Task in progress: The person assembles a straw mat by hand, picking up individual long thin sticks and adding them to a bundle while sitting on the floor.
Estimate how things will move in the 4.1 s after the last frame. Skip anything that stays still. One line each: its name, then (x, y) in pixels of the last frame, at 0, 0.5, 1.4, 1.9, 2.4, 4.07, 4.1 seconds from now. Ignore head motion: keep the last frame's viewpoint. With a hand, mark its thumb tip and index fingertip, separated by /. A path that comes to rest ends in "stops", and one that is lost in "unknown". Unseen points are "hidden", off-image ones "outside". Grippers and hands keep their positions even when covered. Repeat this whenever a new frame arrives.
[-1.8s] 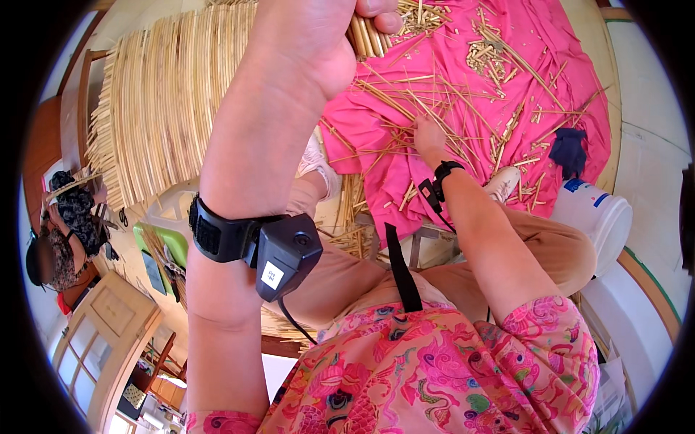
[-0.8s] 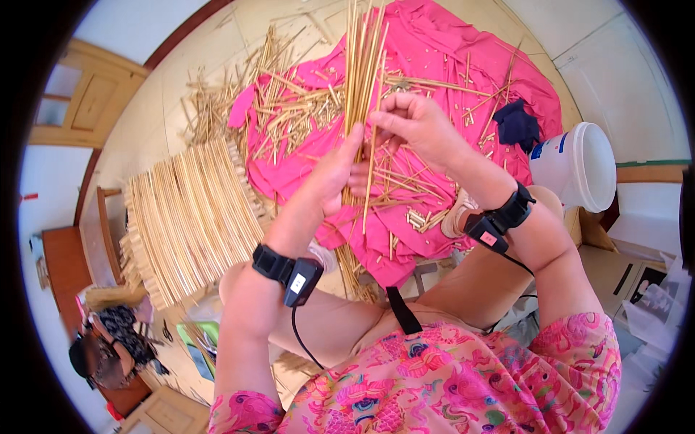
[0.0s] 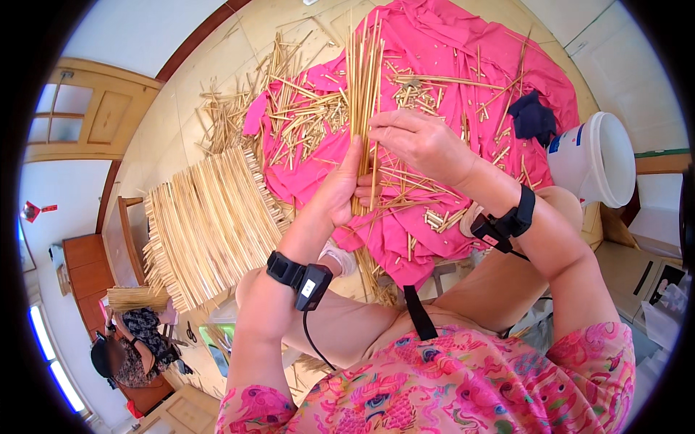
bundle of long straw sticks: (362, 106) (371, 107) (405, 114) (411, 106) (411, 101) (331, 42) (334, 39)
left hand: (355, 137)/(376, 167) (372, 145)/(384, 171) (402, 171)/(399, 196) (353, 150)/(393, 160) (341, 142)/(378, 147) (304, 135)/(290, 179) (303, 134)/(291, 176)
right hand: (394, 142)/(380, 132) (390, 148)/(375, 139) (387, 90)/(391, 116) (389, 74)/(401, 106) (390, 73)/(399, 108) (304, 57)/(319, 89) (310, 54)/(324, 87)

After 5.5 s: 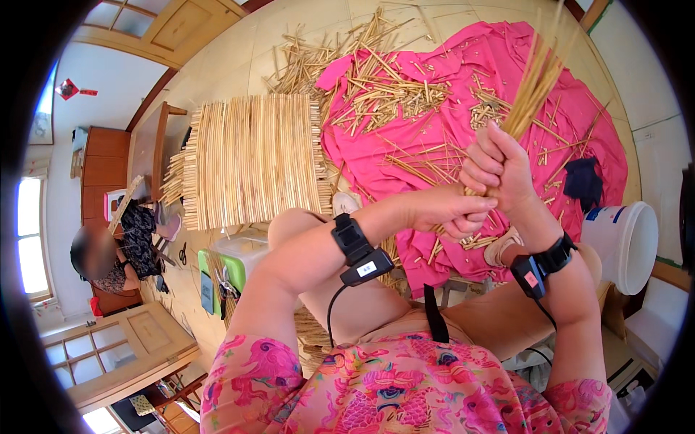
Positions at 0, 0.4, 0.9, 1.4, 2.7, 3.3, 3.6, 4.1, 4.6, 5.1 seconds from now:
bundle of long straw sticks: (515, 126) (511, 121) (503, 128) (514, 127) hidden (301, 195) (302, 194) (315, 189) (332, 161) (338, 153)
few loose straw pieces: hidden hidden hidden hidden hidden hidden (389, 249) (381, 282) (406, 233) (452, 209)
left hand: (496, 202)/(463, 213) (497, 191)/(475, 209) (488, 191)/(470, 217) (496, 188)/(458, 204) (301, 116)/(303, 137) (293, 136)/(295, 156) (296, 135)/(297, 157) (300, 125)/(302, 151) (311, 112)/(314, 133) (319, 99)/(324, 121)
right hand: (491, 121)/(502, 157) (490, 112)/(498, 144) (493, 111)/(501, 145) (498, 113)/(507, 148) (400, 268)/(393, 261) (388, 269)/(385, 269) (390, 264)/(390, 264) (381, 277)/(380, 275) (414, 229)/(407, 219) (467, 213)/(475, 211)

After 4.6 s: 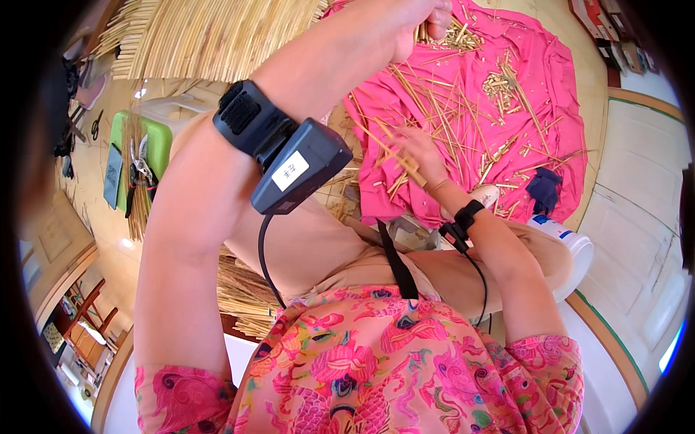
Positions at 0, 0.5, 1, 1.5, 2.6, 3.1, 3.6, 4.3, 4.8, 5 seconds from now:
bundle of long straw sticks: (425, 30) (429, 28) (440, 26) (442, 28) (491, 5) (537, 82) (540, 92) (538, 92) (559, 119) (563, 128)
few loose straw pieces: (393, 152) (426, 147) hidden hidden hidden hidden hidden hidden hidden hidden
thin straw piece: hidden hidden (334, 156) (420, 153) hidden hidden hidden hidden hidden hidden
single long straw stick: hidden hidden hidden hidden (478, 98) (548, 126) (546, 118) (530, 102) hidden hidden
left hand: outside outside outside outside (512, 27)/(497, 45) (520, 100)/(508, 131) (523, 104)/(513, 136) (530, 120)/(514, 136) (536, 136)/(518, 157) (517, 100)/(518, 144)
right hand: (403, 152)/(401, 138) (441, 158)/(447, 160) (339, 158)/(340, 152) (435, 181)/(430, 180) (480, 101)/(475, 104) (546, 131)/(541, 134) (545, 119)/(540, 123) (522, 104)/(525, 109) (558, 100)/(546, 108) (587, 106)/(572, 116)

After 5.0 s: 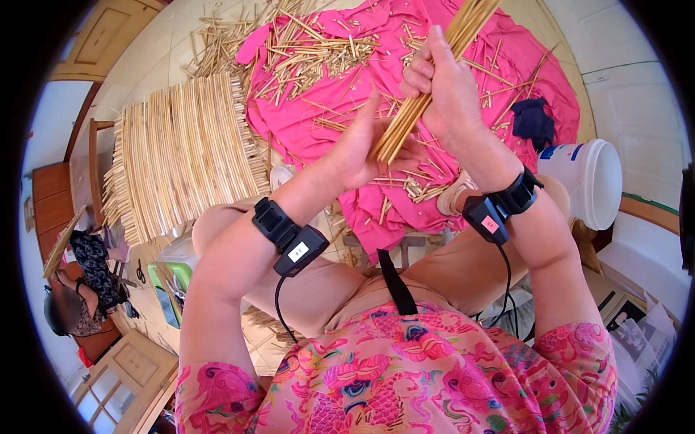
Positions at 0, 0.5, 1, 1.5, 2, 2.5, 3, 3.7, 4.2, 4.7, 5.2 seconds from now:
bundle of long straw sticks: (437, 76) (416, 59) (390, 81) (308, 67) (311, 109) (308, 102) (320, 63) (390, 61) (391, 64) (386, 64) (403, 81)
single long straw stick: hidden hidden hidden hidden hidden (392, 189) (373, 142) (410, 69) (401, 70) (392, 71) hidden
left hand: (376, 94)/(416, 126) (372, 88)/(407, 112) (406, 117)/(408, 138) (328, 42)/(319, 72) (316, 36)/(306, 66) (318, 52)/(308, 80) (342, 56)/(335, 83) (379, 83)/(393, 123) (391, 95)/(400, 123) (399, 109)/(398, 122) (403, 120)/(395, 148)
right hand: (434, 31)/(430, 58) (403, 25)/(397, 54) (378, 27)/(386, 61) (406, 93)/(403, 104) (411, 189)/(415, 192) (409, 186)/(406, 190) (379, 129)/(378, 138) (409, 59)/(409, 71) (395, 68)/(399, 79) (384, 71)/(398, 82) (394, 52)/(375, 66)

